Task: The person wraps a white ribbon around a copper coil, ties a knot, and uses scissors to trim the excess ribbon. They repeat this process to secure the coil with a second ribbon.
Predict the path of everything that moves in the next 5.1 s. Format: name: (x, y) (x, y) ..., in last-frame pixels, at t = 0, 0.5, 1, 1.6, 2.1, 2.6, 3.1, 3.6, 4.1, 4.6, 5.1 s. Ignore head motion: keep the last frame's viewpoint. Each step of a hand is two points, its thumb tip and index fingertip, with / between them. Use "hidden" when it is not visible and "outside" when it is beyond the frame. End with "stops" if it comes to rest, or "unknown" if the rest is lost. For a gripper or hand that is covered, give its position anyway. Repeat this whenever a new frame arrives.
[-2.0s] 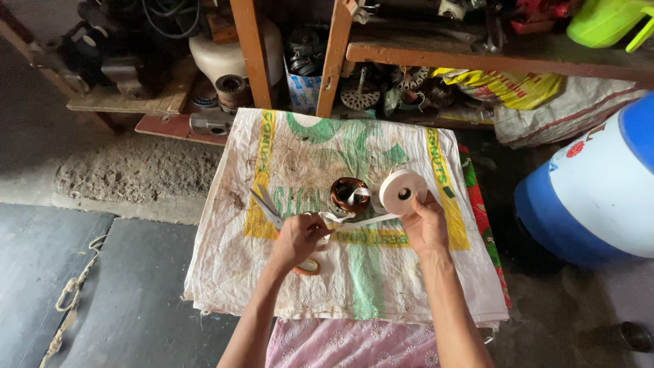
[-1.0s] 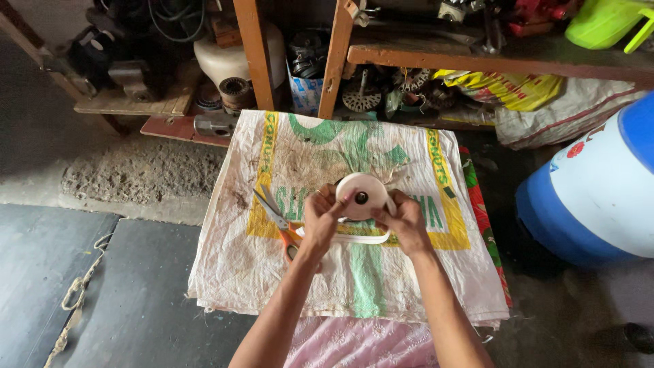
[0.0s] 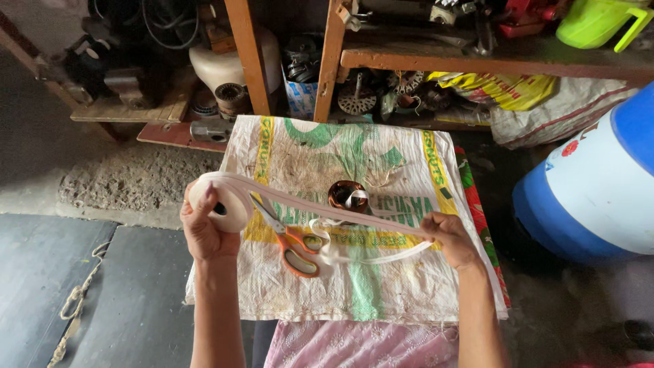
roll of white ribbon: (223, 204) (227, 211) (293, 216) (308, 235) (335, 258) (339, 258) (307, 251) (268, 246) (322, 259) (347, 262) (347, 268)
strip of white ribbon: (393, 237) (406, 222) (391, 234) (383, 226) (385, 219) (390, 221) (392, 210) (415, 198) (395, 227) (400, 225) (400, 226)
left hand: (212, 194)/(205, 181) (220, 201)/(213, 191) (308, 207)/(293, 192) (313, 221)/(306, 216) (343, 258)/(333, 234) (347, 255)/(340, 243) (302, 228)/(303, 221) (258, 222)/(259, 217) (320, 236)/(323, 230) (345, 254)/(345, 238) (350, 275)/(347, 256)
right hand: (422, 223)/(425, 235) (458, 188)/(454, 195) (397, 187)/(381, 193) (382, 229)/(382, 219) (397, 213)/(393, 197) (368, 242)/(358, 222) (420, 191)/(423, 182) (523, 151)/(482, 171) (419, 227)/(421, 204) (348, 243)/(344, 248) (356, 273)/(349, 257)

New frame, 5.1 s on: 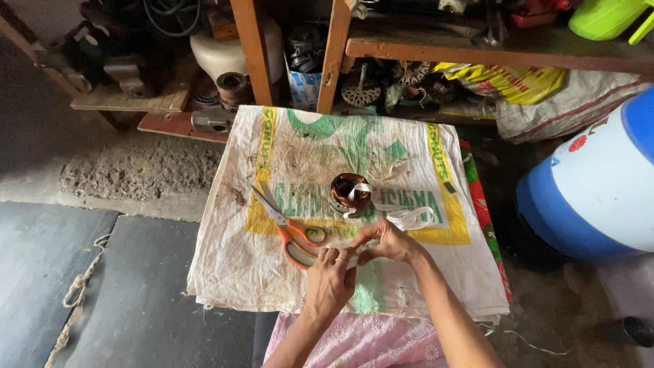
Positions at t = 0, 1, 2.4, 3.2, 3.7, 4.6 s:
orange-handled scissors: (287, 227) (287, 227) (278, 215) (394, 244) (421, 273) (415, 274)
left hand: (352, 267)/(350, 247) (369, 248)/(357, 242) (348, 246)/(342, 241) (340, 229)/(343, 229) (342, 230)/(347, 229) (351, 248)/(345, 217)
right hand: (359, 264)/(351, 249) (364, 233)/(368, 229) (287, 233)/(293, 198) (428, 272)/(402, 238) (455, 287)/(442, 294) (443, 288)/(410, 280)

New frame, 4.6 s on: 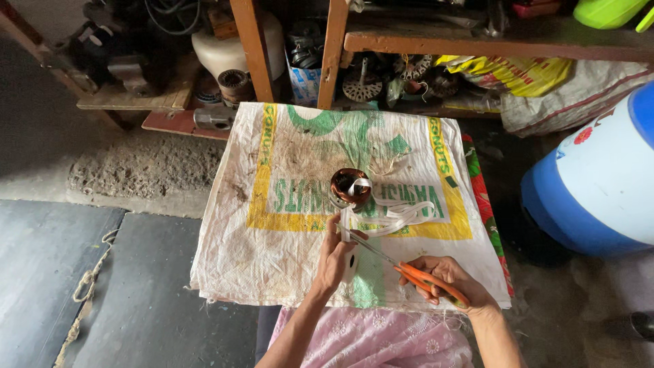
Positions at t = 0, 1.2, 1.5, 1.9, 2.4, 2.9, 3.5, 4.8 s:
orange-handled scissors: (401, 268) (401, 265) (394, 262) (386, 256) (380, 249) (375, 240) stops
left hand: (351, 245)/(344, 214) (354, 242)/(360, 224) (357, 240)/(366, 232) (354, 235)/(366, 237) (357, 235)/(367, 240) (353, 226)/(354, 235) (349, 234)/(362, 233) (355, 233)/(360, 233)
right hand: (441, 284)/(409, 277) (441, 275)/(410, 274) (432, 280)/(400, 268) (410, 281)/(390, 261) (405, 259)/(384, 248) (391, 258)/(384, 239) (377, 270)/(382, 244) (374, 270)/(383, 246)

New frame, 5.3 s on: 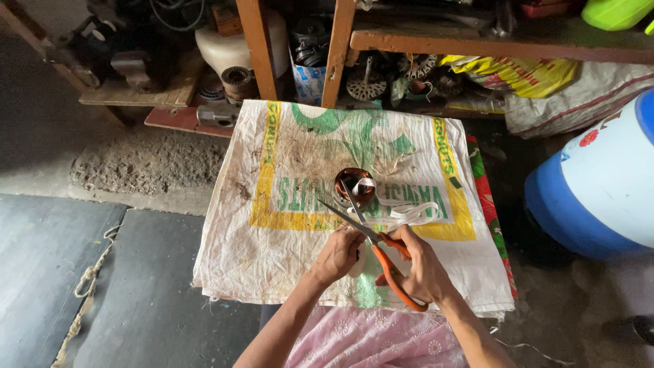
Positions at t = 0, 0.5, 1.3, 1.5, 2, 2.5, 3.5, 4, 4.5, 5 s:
orange-handled scissors: (376, 241) (375, 243) (377, 243) (378, 242) (382, 243) (392, 240) (388, 243) (390, 245) stops
left hand: (359, 239)/(367, 233) (357, 237)/(365, 235) (357, 239)/(367, 239) (356, 239)/(369, 233) (356, 235)/(361, 233) (363, 228)/(360, 216) (363, 224)/(363, 227) stops
right hand: (371, 280)/(387, 242) (371, 286)/(388, 243) (373, 287)/(388, 248) (374, 281)/(386, 246) (384, 276)/(393, 246) (395, 274)/(394, 239) (395, 282)/(391, 240) (401, 277)/(392, 252) (419, 275)/(396, 255) (406, 276)/(394, 252)

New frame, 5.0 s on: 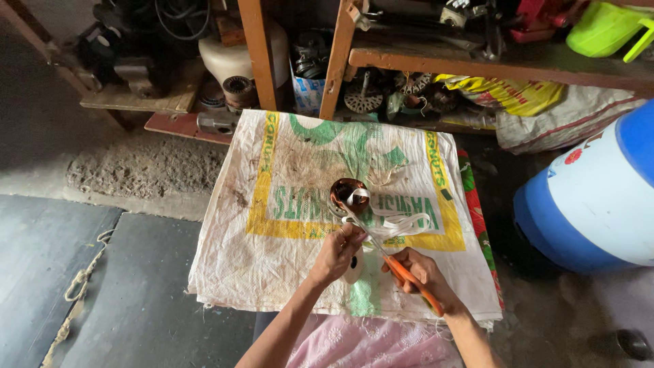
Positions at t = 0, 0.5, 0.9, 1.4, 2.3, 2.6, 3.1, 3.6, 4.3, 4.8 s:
left hand: (363, 237)/(360, 241) (367, 232)/(362, 223) (373, 238)/(378, 238) (368, 238)/(366, 248) (364, 252)/(383, 246) (360, 256)/(386, 242) (363, 254)/(387, 244) (365, 254)/(391, 243) stops
right hand: (400, 286)/(388, 262) (399, 287)/(391, 263) (408, 288)/(394, 267) (386, 293)/(398, 264) (381, 299)/(393, 261) (382, 300)/(394, 259) (383, 298)/(394, 262) (387, 294)/(395, 262) (388, 298)/(397, 262) (391, 290)/(397, 265)

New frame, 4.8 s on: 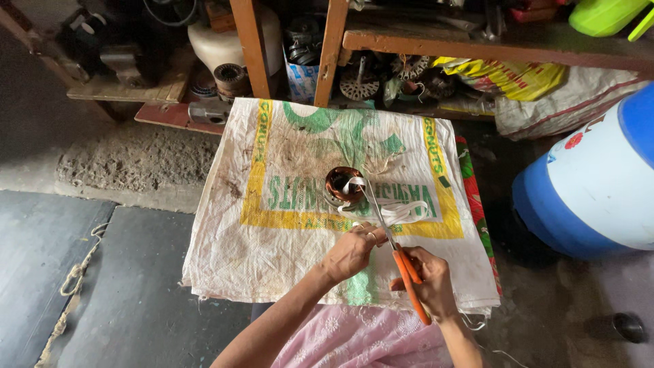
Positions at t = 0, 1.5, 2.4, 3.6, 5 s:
orange-handled scissors: (395, 249) (462, 242) (386, 169) stops
left hand: (367, 246)/(388, 237) (346, 227)/(346, 229) (342, 230)/(343, 232) (362, 248)/(333, 220) (328, 208)/(322, 213)
right hand: (389, 280)/(395, 254) (495, 258)/(452, 232) (350, 224)/(347, 222) (356, 229)/(360, 236) (330, 223)/(328, 230)

